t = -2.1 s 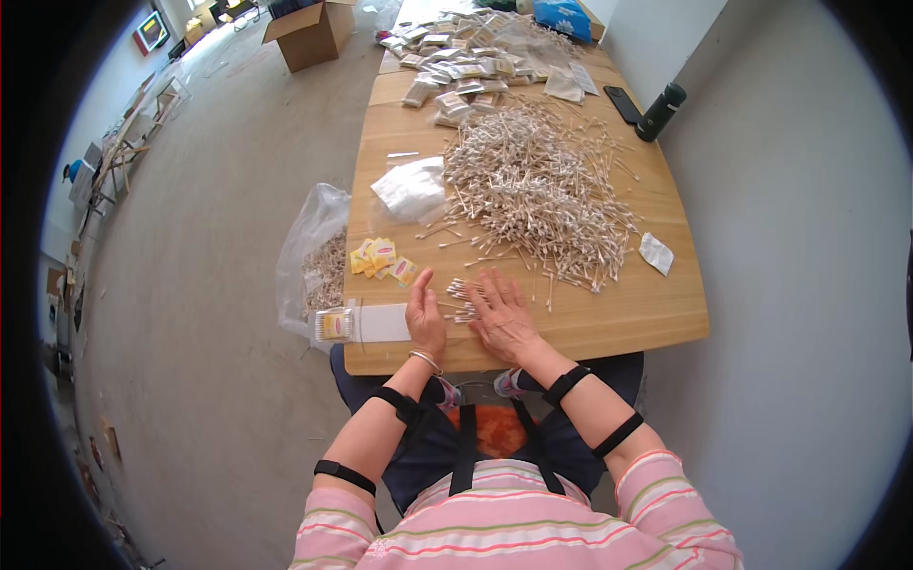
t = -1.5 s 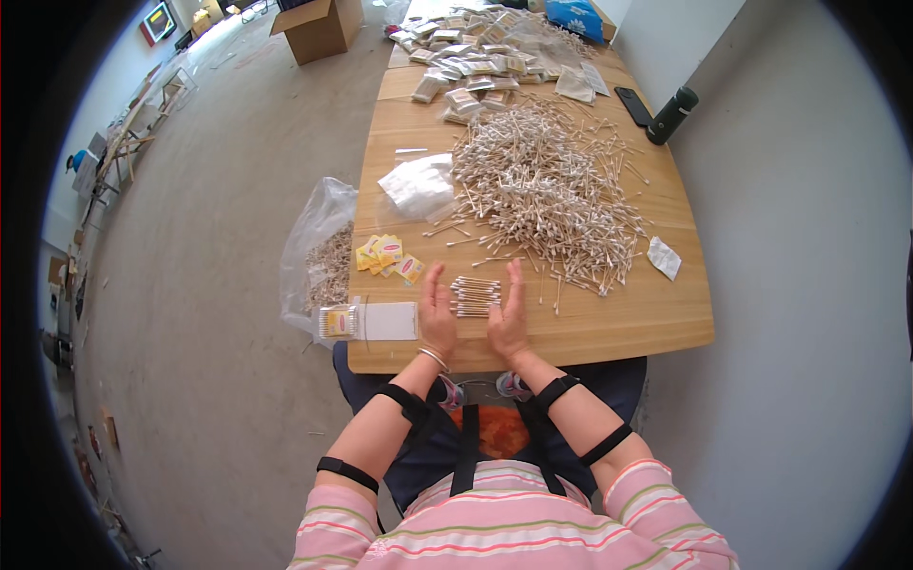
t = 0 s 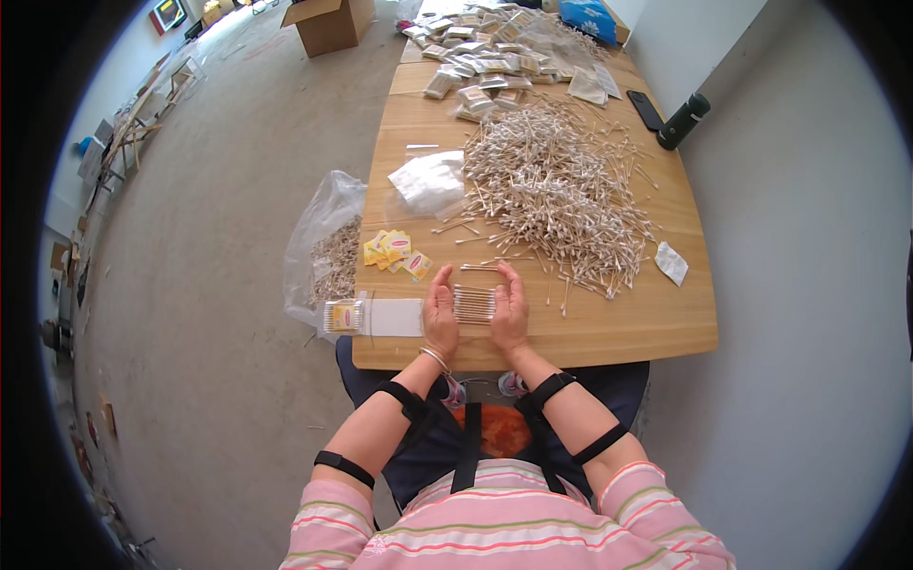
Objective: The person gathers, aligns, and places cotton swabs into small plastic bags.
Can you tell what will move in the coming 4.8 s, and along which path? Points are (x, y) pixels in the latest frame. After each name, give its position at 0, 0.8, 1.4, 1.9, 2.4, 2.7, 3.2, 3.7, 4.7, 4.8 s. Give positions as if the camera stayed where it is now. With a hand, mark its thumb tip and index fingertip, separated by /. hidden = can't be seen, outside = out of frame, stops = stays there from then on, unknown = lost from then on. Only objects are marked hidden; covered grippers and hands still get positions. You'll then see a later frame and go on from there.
left hand: (443, 284)/(450, 266) (436, 282)/(447, 266) (436, 287)/(442, 271) (478, 358)/(471, 319) (479, 355)/(469, 317) (480, 354)/(469, 316) (480, 346)/(468, 306) (481, 334)/(468, 298) (467, 322)/(462, 289) (465, 321)/(460, 290)
right hand: (498, 286)/(498, 265) (508, 285)/(506, 262) (454, 336)/(484, 283) unknown

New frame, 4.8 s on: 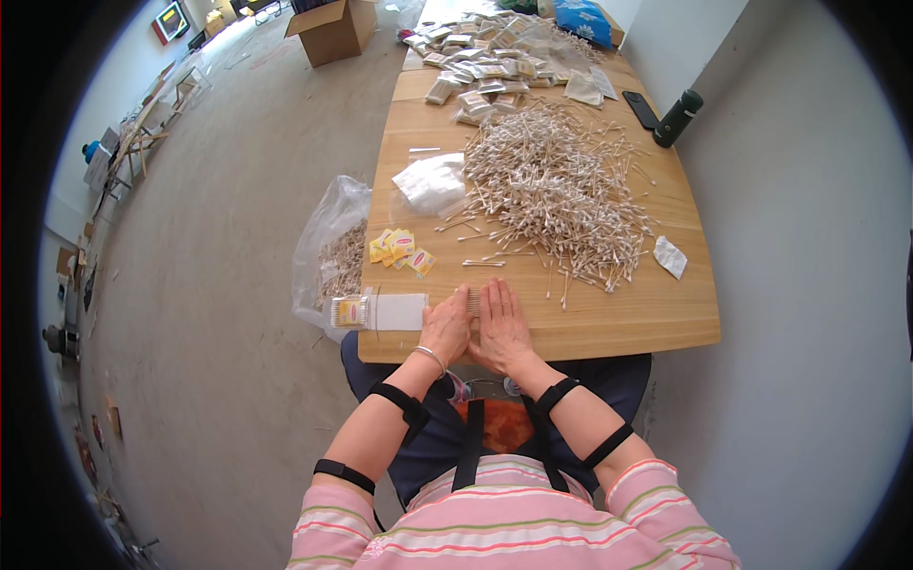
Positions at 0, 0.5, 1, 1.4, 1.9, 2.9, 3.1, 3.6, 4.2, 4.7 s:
first bunch of cotton swabs: (474, 304) (460, 306) (410, 309) (398, 310) (381, 312) hidden hidden hidden hidden hidden
left hand: (469, 317)/(464, 287) (442, 289)/(443, 270) (387, 285)/(397, 273) (370, 287)/(370, 271) (352, 296)/(363, 290) (341, 294)/(358, 286) (344, 293)/(360, 286) (424, 288)/(418, 257) (501, 289)/(509, 266) (485, 276)/(497, 267)
right hand: (467, 336)/(487, 286) (450, 333)/(474, 287) (406, 331)/(424, 288) (394, 341)/(412, 293) (380, 340)/(397, 293) (357, 309)/(373, 269) (357, 312)/(363, 271) (489, 281)/(488, 258) (558, 286)/(578, 269) (544, 295)/(555, 279)

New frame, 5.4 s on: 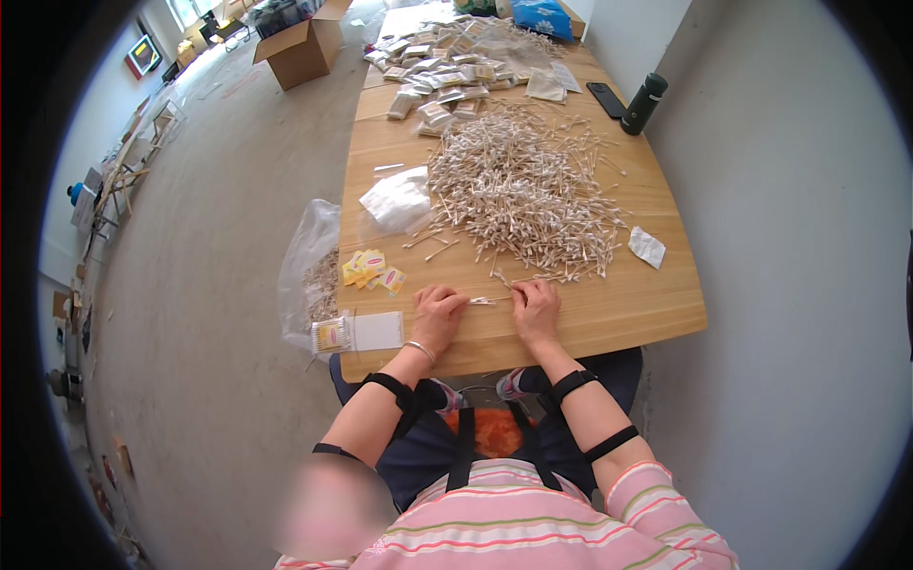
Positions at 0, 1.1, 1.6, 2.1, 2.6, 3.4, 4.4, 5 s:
second bunch of cotton swabs: (484, 299) (468, 313) (461, 312) (448, 302) (451, 312) stops
left hand: (462, 306)/(464, 300) (464, 323)/(460, 298) (462, 323)/(458, 295) (421, 300)/(420, 281) (422, 297)/(421, 280) (415, 294)/(416, 279) (425, 294)/(428, 277) (419, 298)/(419, 281)
right hand: (513, 293)/(515, 286) (488, 296)/(484, 291) (470, 302)/(478, 274) (443, 326)/(461, 276) (450, 340)/(459, 288) (452, 340)/(456, 295) (462, 302)/(470, 270) (452, 282)/(446, 280)

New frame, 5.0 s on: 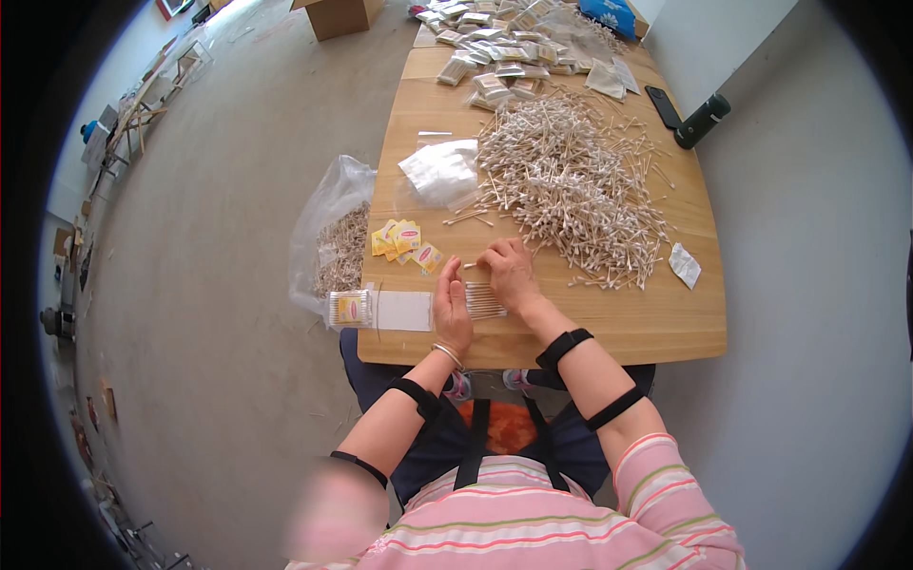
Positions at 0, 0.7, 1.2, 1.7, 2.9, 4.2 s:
right hand: (490, 266)/(484, 263) (498, 286)/(500, 264) (467, 344)/(492, 289) (468, 347)/(488, 294) (494, 286)/(509, 257) unknown

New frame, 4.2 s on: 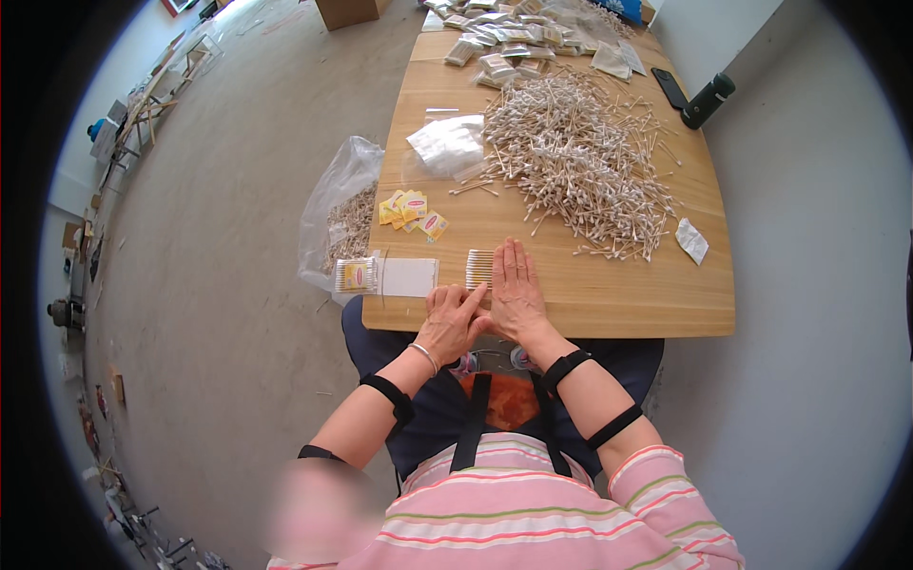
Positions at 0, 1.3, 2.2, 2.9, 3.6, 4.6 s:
second bunch of cotton swabs: (484, 271) (485, 271) (487, 271) (486, 274) (469, 280) (410, 278)
left hand: (489, 322)/(484, 285) (495, 305)/(483, 268) (494, 291)/(481, 260) (478, 272)/(475, 255) (454, 253)/(458, 236) (385, 251)/(401, 238)

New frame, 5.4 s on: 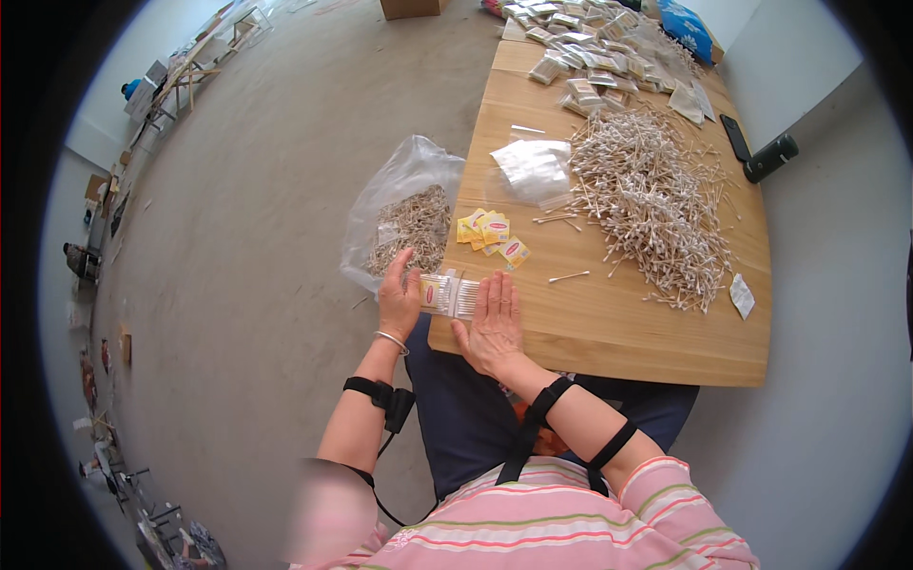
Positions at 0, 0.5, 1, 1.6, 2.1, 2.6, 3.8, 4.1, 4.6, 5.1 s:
small clear swab bag with yellow label: (432, 292) (436, 291) (435, 293) (433, 292) (433, 288) (427, 291) (418, 289) (421, 288) (416, 283) (407, 279)
left hand: (418, 270)/(412, 249) (414, 265)/(423, 260) (415, 268)/(433, 268) (402, 262)/(427, 255) (413, 264)/(411, 258) (412, 280)/(419, 283) (433, 292)/(432, 290) (438, 301)/(436, 294) (428, 272)/(430, 271) (417, 271)/(419, 273)
right hand: (455, 326)/(489, 279) (457, 324)/(490, 278) (434, 324)/(469, 277) (459, 276)/(476, 248) (441, 282)/(446, 250) (446, 288)/(441, 252) (430, 276)/(430, 260) (431, 275)/(433, 255) (432, 277)/(435, 255) (418, 283)/(422, 256)

